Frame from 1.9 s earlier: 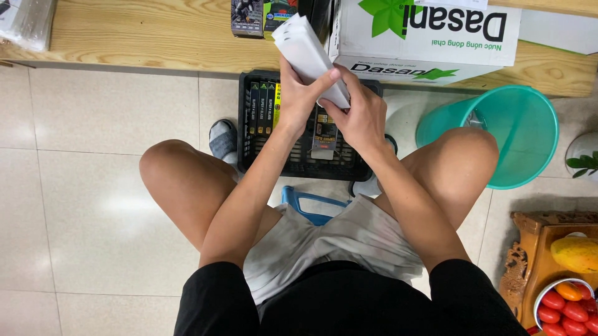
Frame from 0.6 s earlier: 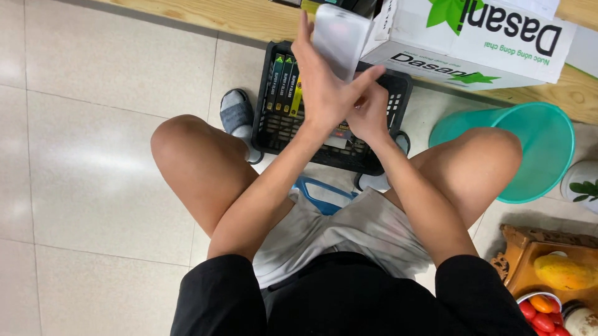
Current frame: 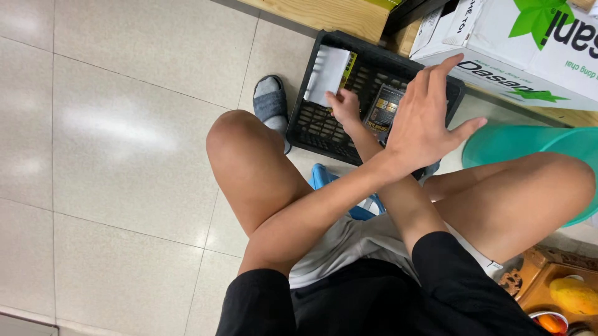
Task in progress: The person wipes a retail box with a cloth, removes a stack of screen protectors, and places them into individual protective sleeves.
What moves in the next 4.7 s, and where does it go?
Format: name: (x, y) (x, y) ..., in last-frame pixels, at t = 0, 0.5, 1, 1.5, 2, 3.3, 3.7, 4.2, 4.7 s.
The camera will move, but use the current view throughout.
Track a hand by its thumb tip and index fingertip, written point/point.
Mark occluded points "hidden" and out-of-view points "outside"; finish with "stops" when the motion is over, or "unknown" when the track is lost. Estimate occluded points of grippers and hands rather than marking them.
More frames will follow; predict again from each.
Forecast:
white protective sleeve: hidden (343, 78) (451, 68) (464, 81) (465, 111) (451, 74) (485, 48) (474, 40) (479, 42)
black tempered glass screen protector: hidden hidden (452, 66) (471, 61) (482, 93) (555, 76) (499, 77) (489, 69) (492, 69)
left hand: (482, 119)/(460, 59) (497, 112)/(475, 55) (482, 39)/(462, 59) (496, 58)/(479, 74) (490, 97)/(478, 101) (459, 47)/(455, 44) (496, 44)/(492, 54) (491, 40)/(492, 38) (499, 40)/(493, 45)
right hand: (326, 92)/(326, 95) (344, 95)/(344, 95) (446, 102)/(443, 100) (441, 119)/(438, 130) (547, 78)/(524, 72) (593, 81)/(543, 54) (528, 88)/(480, 68) (523, 85)/(460, 67) (522, 83)/(464, 63)

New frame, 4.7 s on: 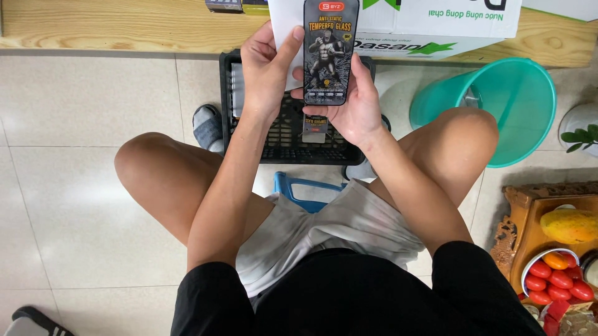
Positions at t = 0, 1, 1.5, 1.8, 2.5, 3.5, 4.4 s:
white protective sleeve: (288, 35) (287, 33) (288, 30) (286, 32) (322, 45) (316, 42) (331, 69)
black tempered glass screen protector: (329, 50) (329, 52) (330, 51) (328, 51) (326, 45) (323, 42) (418, 32)
left hand: (300, 29)/(304, 33) (299, 29)/(304, 34) (299, 29)/(305, 35) (294, 27)/(300, 30) (307, 40)/(318, 36) (304, 33)/(312, 36) (337, 64)/(329, 79)
right hand: (354, 56)/(310, 52) (353, 56)/(311, 53) (353, 55)/(310, 53) (358, 54)/(310, 55) (323, 71)/(348, 34) (355, 66)/(350, 45) (448, 27)/(418, 1)

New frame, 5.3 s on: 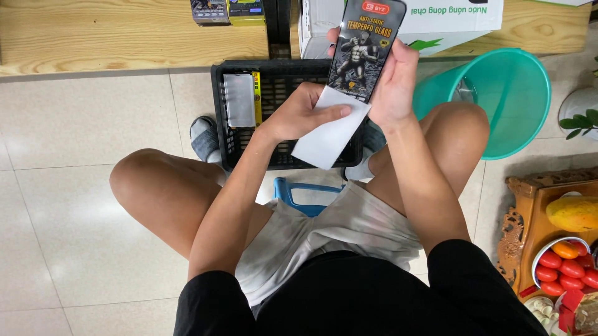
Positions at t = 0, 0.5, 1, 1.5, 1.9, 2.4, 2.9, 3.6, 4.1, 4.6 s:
white protective sleeve: (331, 128) (324, 115) (296, 71) (305, 113) (312, 123) stops
black tempered glass screen protector: (365, 50) (338, 80) (297, 71) (305, 113) (304, 112) (304, 112) (304, 112) hidden hidden hidden
white protective sleeve: hidden hidden hidden hidden hidden hidden (242, 102) (296, 54) (320, 86) (333, 106)
black tempered glass screen protector: hidden hidden hidden hidden hidden hidden hidden (293, 49) (323, 78) (366, 62)
left hand: (347, 112)/(347, 116) (340, 95)/(333, 104) (293, 49)/(296, 37) (249, 46)/(254, 56) (249, 51)/(254, 49) (317, 88)/(322, 81) (308, 83)/(313, 72) (278, 50)/(260, 24) (322, 77)/(320, 83) (338, 99)/(339, 98)
right hand: (394, 38)/(348, 23) (388, 46)/(340, 51) (319, 79)/(323, 83) (319, 122)/(316, 123) (327, 118)/(337, 111) (244, 114)/(255, 116) (252, 110)/(257, 114) (315, 81)/(323, 79) (362, 48)/(353, 45) (408, 31)/(394, 43)

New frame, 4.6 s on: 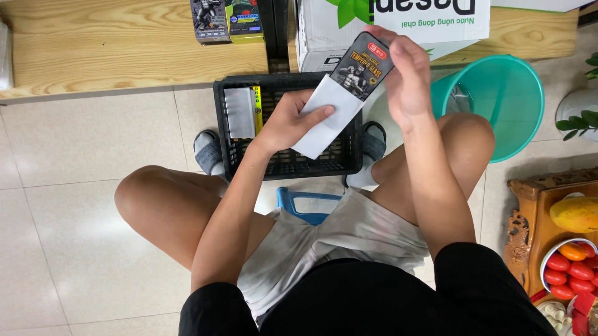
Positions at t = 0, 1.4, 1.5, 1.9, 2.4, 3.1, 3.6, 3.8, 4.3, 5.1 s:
white protective sleeve: (327, 117) (272, 64) (269, 66) (268, 64) (269, 62) (268, 63) (266, 62) (264, 63) (306, 72) (289, 74)
black tempered glass screen protector: (356, 75) (311, 81) (310, 81) (310, 82) (312, 81) (310, 81) (309, 80) (308, 82) (313, 69) (296, 73)
left hand: (332, 110)/(333, 108) (281, 63)/(288, 74) (280, 62)/(286, 76) (280, 64)/(284, 78) (282, 63)/(283, 78) (280, 61)/(284, 75) (279, 61)/(282, 75) (278, 63)/(280, 77) (297, 72)/(313, 68) (282, 66)/(289, 60)
right hand: (392, 45)/(381, 56) (338, 70)/(290, 85) (338, 69)/(289, 92) (340, 73)/(290, 91) (340, 73)/(291, 88) (338, 75)/(290, 88) (337, 75)/(288, 86) (336, 77)/(289, 87) (309, 85)/(330, 54) (323, 82)/(317, 64)

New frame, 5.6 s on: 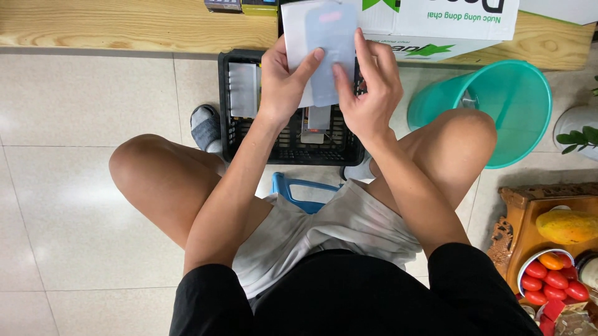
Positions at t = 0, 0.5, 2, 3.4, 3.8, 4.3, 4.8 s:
white protective sleeve: (320, 53) (329, 66) (346, 93) (318, 109) stops
black tempered glass screen protector: (331, 53) (386, 37) (343, 94) (319, 109) (313, 103) stops
left hand: (320, 51)/(317, 39) (323, 50)/(320, 76) (348, 76)/(347, 81) (319, 67)/(313, 52) (309, 57)/(305, 43) (334, 84)/(335, 72) (341, 85)/(345, 73)
right hand: (338, 63)/(359, 33) (382, 40)/(393, 2) (414, 43)/(348, 58) (305, 130)/(323, 110) (309, 116)/(321, 107) (251, 106)/(256, 106) (247, 104)/(254, 106)

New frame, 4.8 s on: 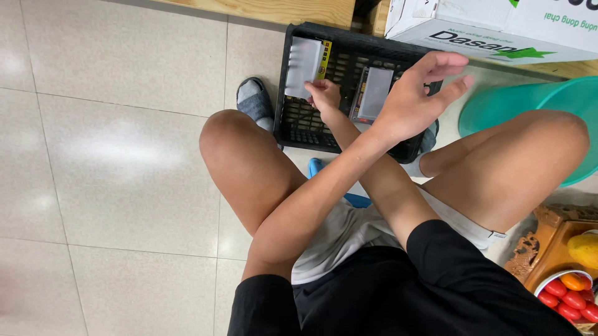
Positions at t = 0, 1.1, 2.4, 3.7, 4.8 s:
white protective sleeve: (305, 68) (375, 15) (440, 53) (448, 110) (436, 15)
black tempered glass screen protector: hidden (375, 15) (444, 33) outside (454, 47)
left hand: (468, 80)/(466, 66) (438, 30)/(433, 10) (468, 26)/(459, 30) (479, 96)/(468, 97) (457, 2)/(448, 28)
right hand: (304, 81)/(310, 84) (393, 53)/(405, 65) (462, 62)/(447, 62) outside (488, 54)/(423, 52)

